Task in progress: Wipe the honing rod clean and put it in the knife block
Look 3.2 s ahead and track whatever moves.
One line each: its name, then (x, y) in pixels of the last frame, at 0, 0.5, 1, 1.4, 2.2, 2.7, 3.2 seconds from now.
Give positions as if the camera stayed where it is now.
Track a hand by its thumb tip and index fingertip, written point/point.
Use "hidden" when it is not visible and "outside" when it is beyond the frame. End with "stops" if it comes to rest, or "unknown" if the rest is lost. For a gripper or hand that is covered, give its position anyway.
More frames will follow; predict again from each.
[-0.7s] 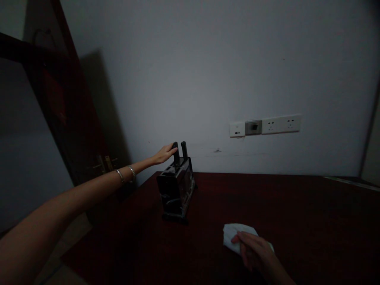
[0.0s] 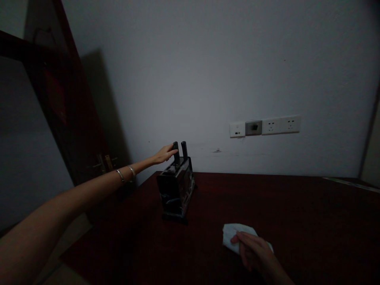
white wiping cloth: (239, 237) (240, 238) (237, 237) (246, 244) (242, 231) (242, 212) (315, 222)
left hand: (178, 151)/(176, 153) (176, 148)/(177, 142) (197, 113)/(204, 109) (243, 204)/(248, 204) (243, 215)/(243, 214) (226, 191)/(231, 182) (278, 205)/(277, 201)
right hand: (235, 230)/(232, 244) (235, 230)/(232, 244) (237, 228)/(233, 241) (252, 218)/(251, 223) (249, 229)/(246, 222) (254, 220)/(253, 215) (334, 216)/(331, 212)

